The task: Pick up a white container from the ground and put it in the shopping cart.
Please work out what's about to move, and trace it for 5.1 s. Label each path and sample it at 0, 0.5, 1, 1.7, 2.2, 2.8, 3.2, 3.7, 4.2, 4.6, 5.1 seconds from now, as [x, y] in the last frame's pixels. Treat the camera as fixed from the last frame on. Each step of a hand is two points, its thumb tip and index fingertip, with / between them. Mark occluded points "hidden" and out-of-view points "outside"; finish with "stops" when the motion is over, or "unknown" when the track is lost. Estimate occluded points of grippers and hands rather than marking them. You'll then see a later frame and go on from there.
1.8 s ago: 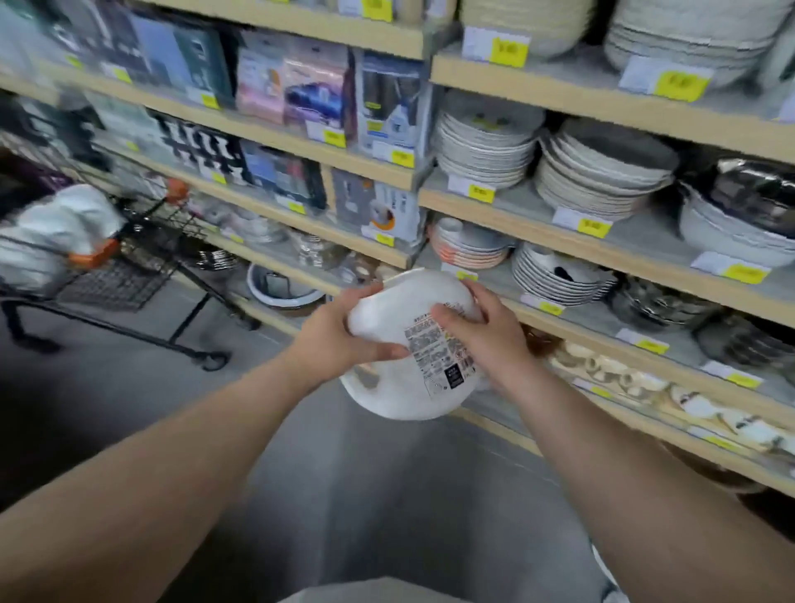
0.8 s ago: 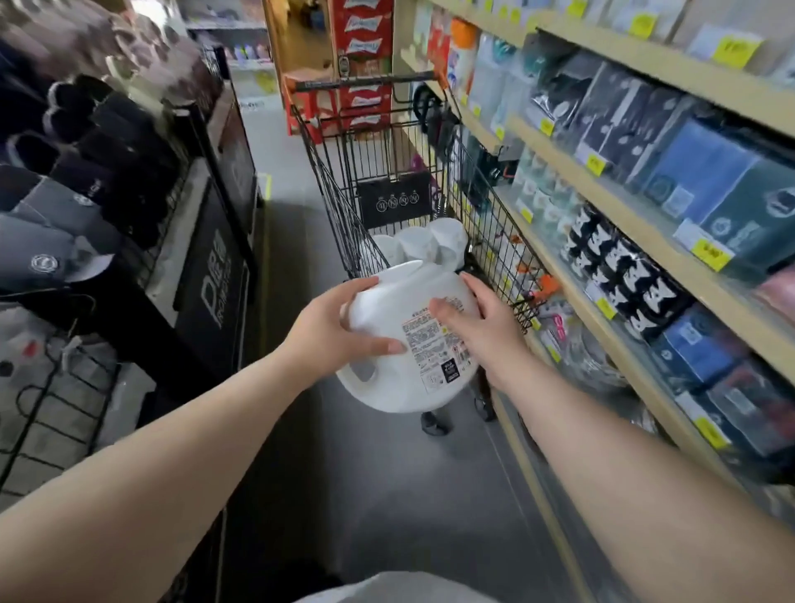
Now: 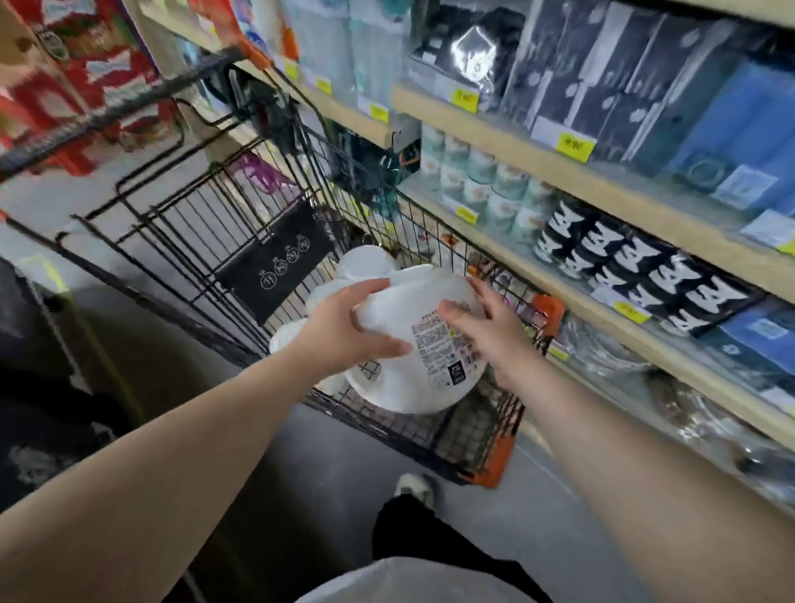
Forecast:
white plastic detergent jug: [414, 339] [432, 323] [443, 324] [437, 309] [438, 301] stops
left hand: [407, 350]/[389, 283] [415, 306]/[426, 264] [406, 324]/[435, 291] [416, 293]/[436, 274] [610, 407]/[649, 388] outside unknown
right hand: [435, 302]/[460, 273] [437, 292]/[470, 288] [431, 321]/[459, 304] [448, 296]/[470, 300] [664, 440]/[684, 449] outside unknown

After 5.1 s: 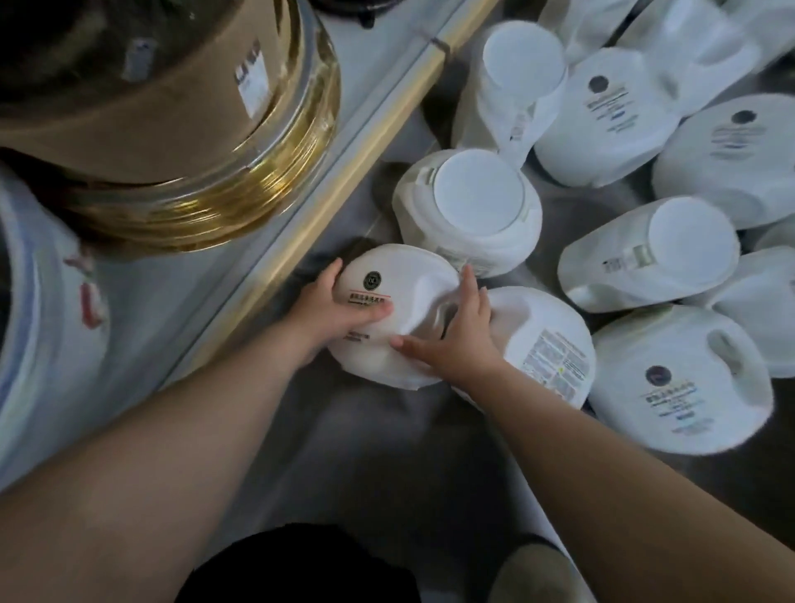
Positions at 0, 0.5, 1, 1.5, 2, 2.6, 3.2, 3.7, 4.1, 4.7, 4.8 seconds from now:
left hand: [391, 310]/[340, 260] [423, 314]/[331, 252] unknown
right hand: [389, 339]/[466, 267] [408, 356]/[494, 249] unknown

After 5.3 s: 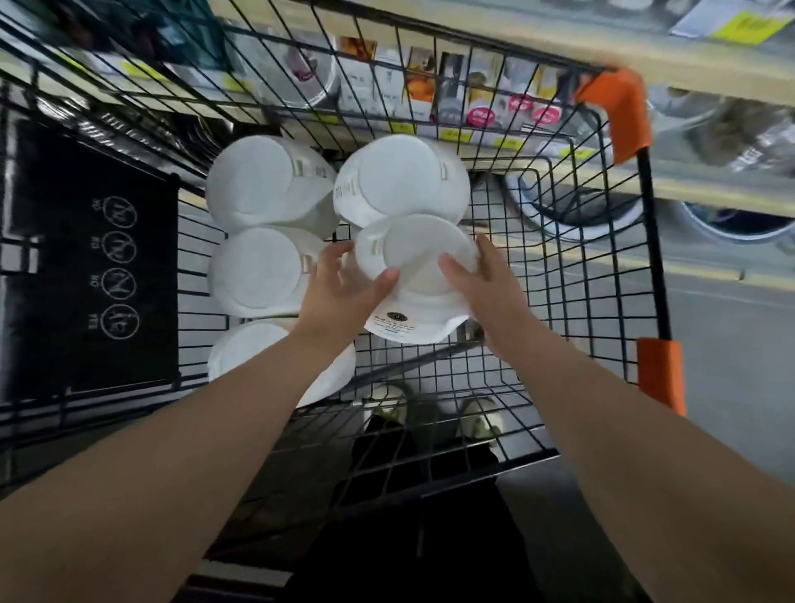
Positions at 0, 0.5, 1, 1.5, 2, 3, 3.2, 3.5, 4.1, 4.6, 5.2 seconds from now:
white plastic detergent jug: [416, 276] [413, 271] [438, 281] stops
left hand: [407, 267]/[358, 243] [398, 291]/[359, 248] [629, 246]/[633, 192] outside outside outside outside outside outside outside outside
right hand: [429, 258]/[466, 235] [416, 277]/[448, 232] [743, 263]/[747, 226] outside outside outside outside outside outside outside outside

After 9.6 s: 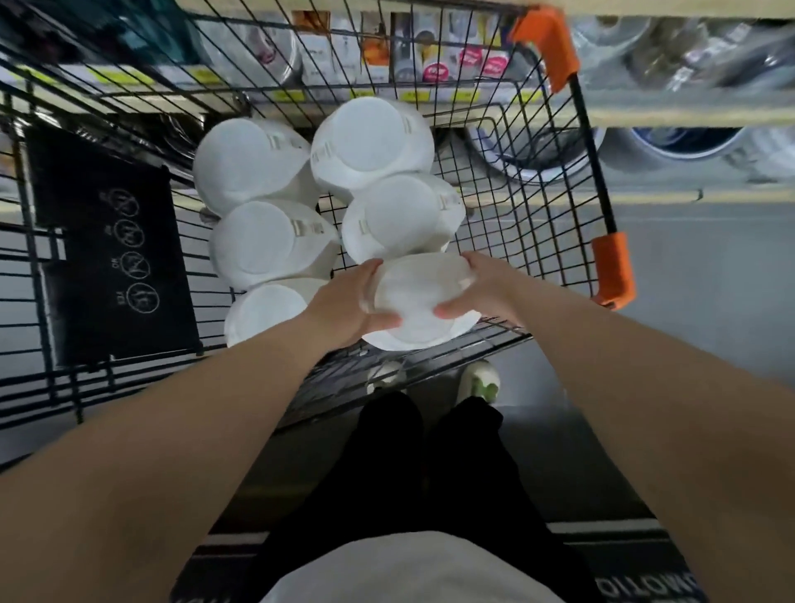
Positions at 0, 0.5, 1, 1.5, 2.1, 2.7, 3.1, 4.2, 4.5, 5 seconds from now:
white plastic detergent jug: [420, 300] [442, 298] stops
left hand: [403, 318]/[380, 257] [448, 256]/[428, 232] outside outside outside outside outside outside outside outside
right hand: [437, 317]/[450, 267] [480, 253]/[486, 234] outside outside outside outside outside outside outside outside

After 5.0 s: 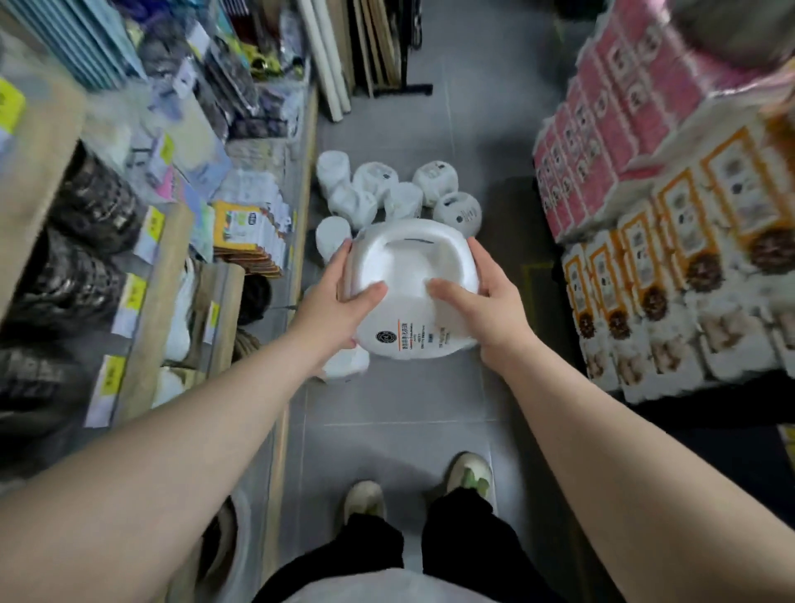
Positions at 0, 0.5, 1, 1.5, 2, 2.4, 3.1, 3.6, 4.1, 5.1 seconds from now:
white plastic detergent jug: [411, 290] [266, 257] outside hidden hidden hidden hidden hidden hidden hidden
left hand: [385, 280]/[352, 234] [227, 263]/[145, 242] outside unknown
right hand: [425, 280]/[444, 241] [275, 227]/[263, 163] outside unknown

